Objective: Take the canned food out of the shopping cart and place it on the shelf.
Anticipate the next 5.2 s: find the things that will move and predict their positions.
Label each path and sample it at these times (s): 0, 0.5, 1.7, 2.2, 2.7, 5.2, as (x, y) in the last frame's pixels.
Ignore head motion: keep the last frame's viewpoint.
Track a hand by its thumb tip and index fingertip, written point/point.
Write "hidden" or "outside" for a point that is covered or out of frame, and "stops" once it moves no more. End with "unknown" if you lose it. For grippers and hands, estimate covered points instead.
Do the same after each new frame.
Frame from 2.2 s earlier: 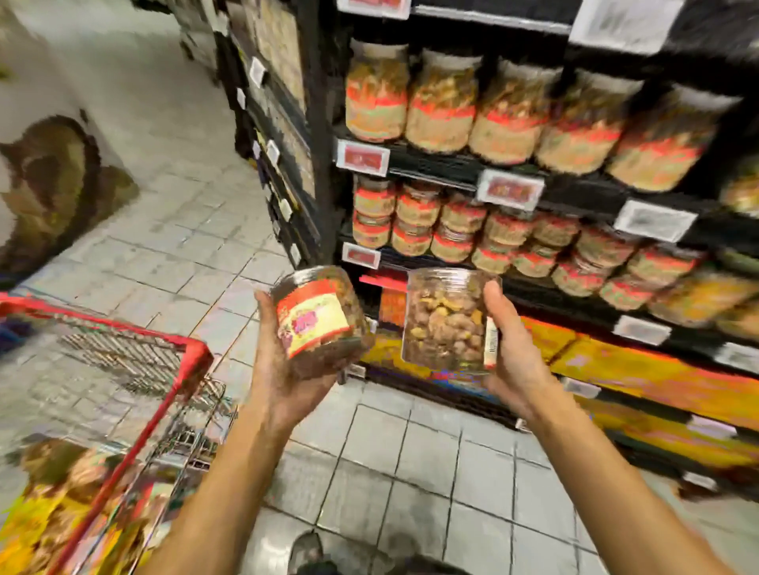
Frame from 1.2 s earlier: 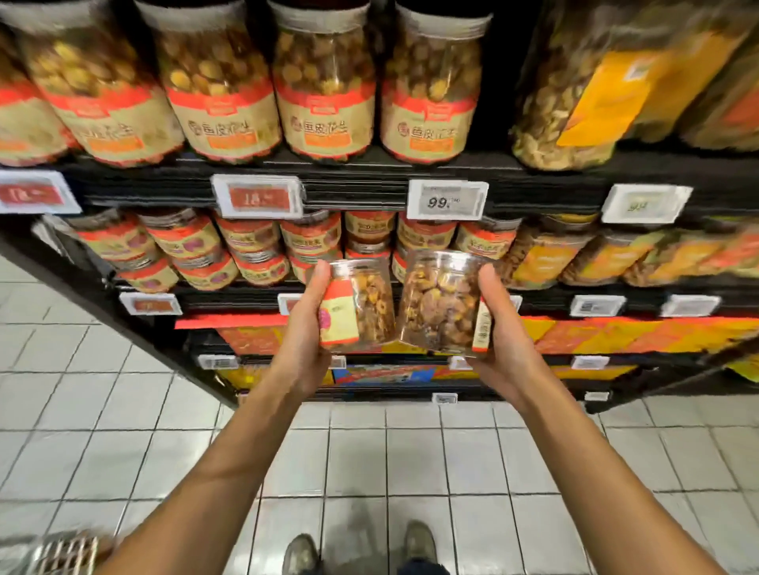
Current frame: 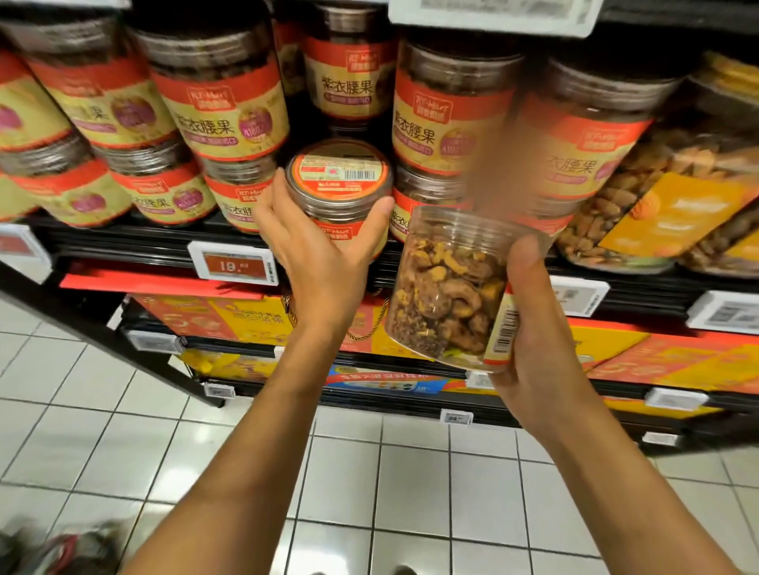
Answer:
cashew jar with red and yellow label: (339, 199) (339, 192) (351, 210) stops
cashew jar with red and yellow label: (460, 288) (471, 272) (318, 249) (338, 124) (347, 111) hidden
left hand: (385, 194)/(286, 170) (372, 305)/(347, 244) (232, 141)/(284, 169) (209, 64)/(251, 84) (278, 158)/(297, 129) unknown
right hand: (529, 255)/(455, 229) (529, 235)/(461, 221) (462, 220)/(357, 228) (380, 136)/(364, 101) (404, 138)/(351, 146) unknown

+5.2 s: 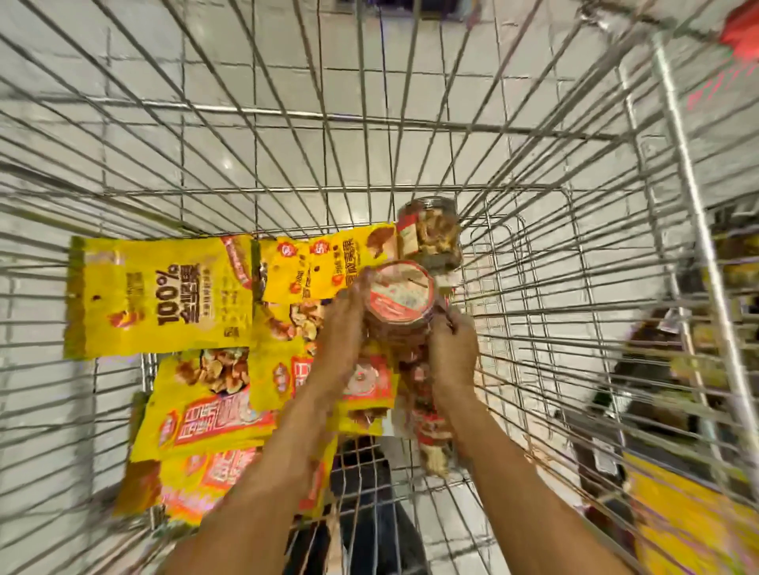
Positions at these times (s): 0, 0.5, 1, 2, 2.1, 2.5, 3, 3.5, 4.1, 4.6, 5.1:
cashew jar with red and yellow label: (429, 234) (435, 232) (408, 247) hidden hidden outside outside outside outside outside outside

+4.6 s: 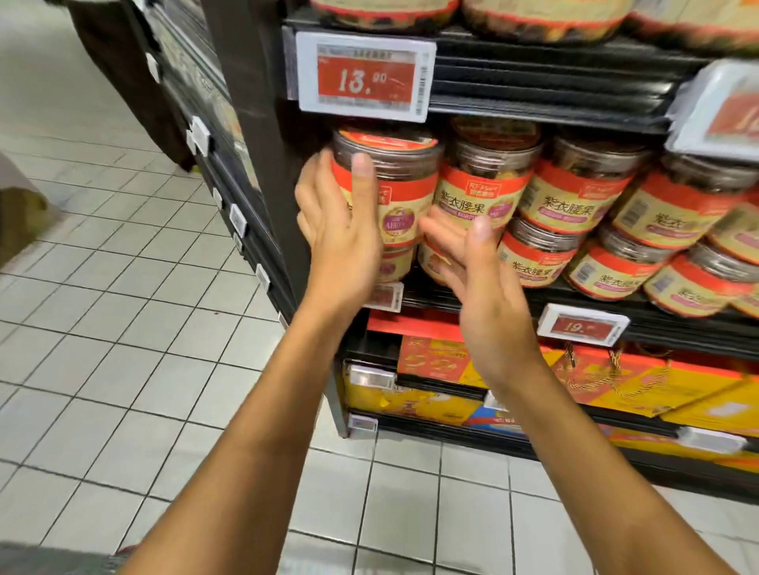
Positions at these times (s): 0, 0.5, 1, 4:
cashew jar with red and yellow label: (385, 187) (382, 173) (378, 165) hidden
left hand: (360, 160)/(335, 144) (333, 206)/(347, 183) (343, 206)/(350, 185) outside
right hand: (472, 221)/(414, 210) (441, 221)/(414, 208) (437, 210)/(413, 223) outside

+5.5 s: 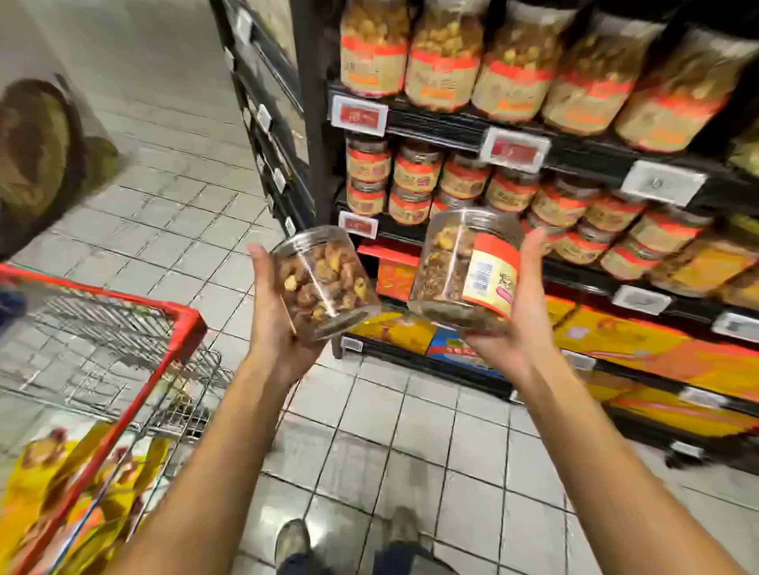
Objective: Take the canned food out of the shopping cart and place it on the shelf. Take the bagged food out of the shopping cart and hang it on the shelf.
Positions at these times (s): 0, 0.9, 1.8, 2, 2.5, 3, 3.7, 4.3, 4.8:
cashew jar with red and yellow label: (325, 285) (372, 189) (371, 180) (371, 180) (369, 187) (367, 193) (369, 185) hidden hidden
cashew jar with red and yellow label: (467, 270) (435, 231) (406, 230) (381, 226) (371, 167) (371, 162) (375, 156) hidden hidden
left hand: (263, 239)/(345, 247) (394, 186)/(350, 182) (383, 200)/(395, 207) (367, 203)/(378, 212) (356, 150)/(364, 150) (340, 167)/(353, 158) (343, 191)/(352, 190) outside unknown
right hand: (533, 228)/(453, 235) (473, 212)/(436, 209) (436, 194)/(406, 198) (429, 195)/(389, 198) (398, 187)/(395, 172) (389, 182)/(386, 177) (403, 187)/(385, 191) (248, 346)/(220, 376) outside

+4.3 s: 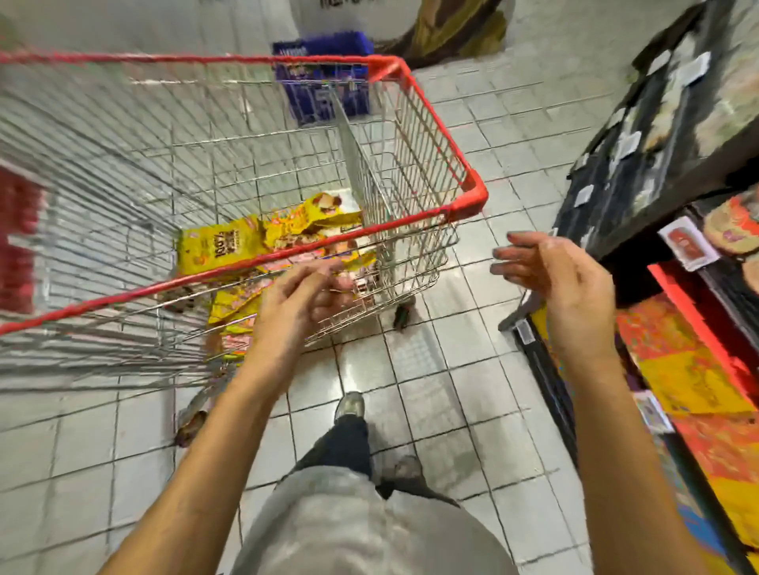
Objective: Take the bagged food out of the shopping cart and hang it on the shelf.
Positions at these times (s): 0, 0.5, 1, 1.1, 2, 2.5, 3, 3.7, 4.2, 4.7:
metal shopping cart with red trim: (243, 207) (243, 207) (243, 207) (243, 207) (253, 217) (244, 229) (132, 300) outside outside outside
left hand: (326, 270)/(344, 265) outside outside outside outside outside outside outside outside outside
right hand: (541, 238)/(509, 239) (217, 152)/(184, 160) outside outside outside outside outside outside outside outside

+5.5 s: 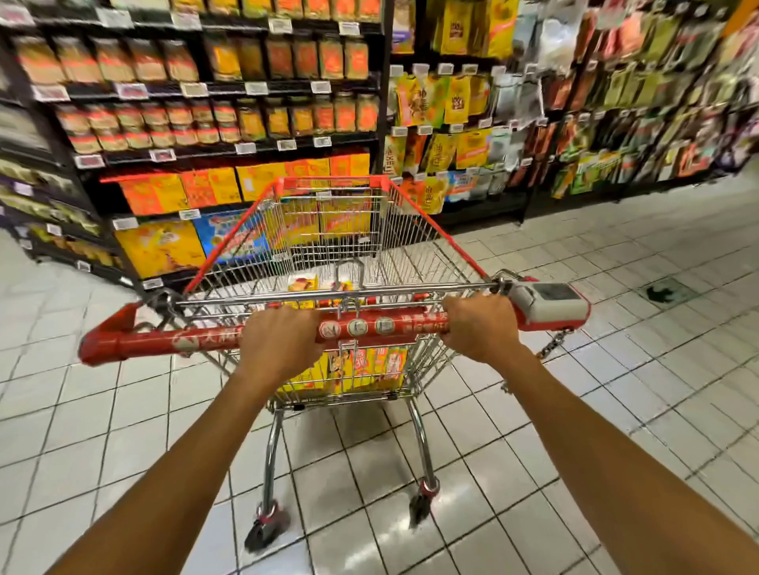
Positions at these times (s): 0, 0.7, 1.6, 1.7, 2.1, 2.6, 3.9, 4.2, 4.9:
metal shopping cart with red trim: (334, 279) (402, 231) (429, 235) stops
yellow mixed nut bag with red panel: hidden hidden hidden hidden hidden (490, 158) (392, 256) (387, 254) (399, 185)
yellow 100% nut bag: hidden hidden hidden hidden (386, 312) (386, 312) (386, 312) (384, 314) (407, 236)
left hand: (336, 336)/(315, 324) (472, 240)/(461, 238) (684, 169)/(688, 165) (683, 174)/(687, 171) (588, 179)/(596, 173) (491, 163)/(495, 157) (395, 296)/(393, 294) (398, 323)/(399, 326) (401, 240)/(402, 247)
right hand: (439, 318)/(451, 308) (529, 226)/(531, 216) (668, 179)/(657, 183) (668, 191)/(660, 194) (596, 173)/(594, 175) (470, 151)/(468, 155) (379, 262)/(380, 267) (373, 262)/(374, 261) (380, 182)/(381, 190)

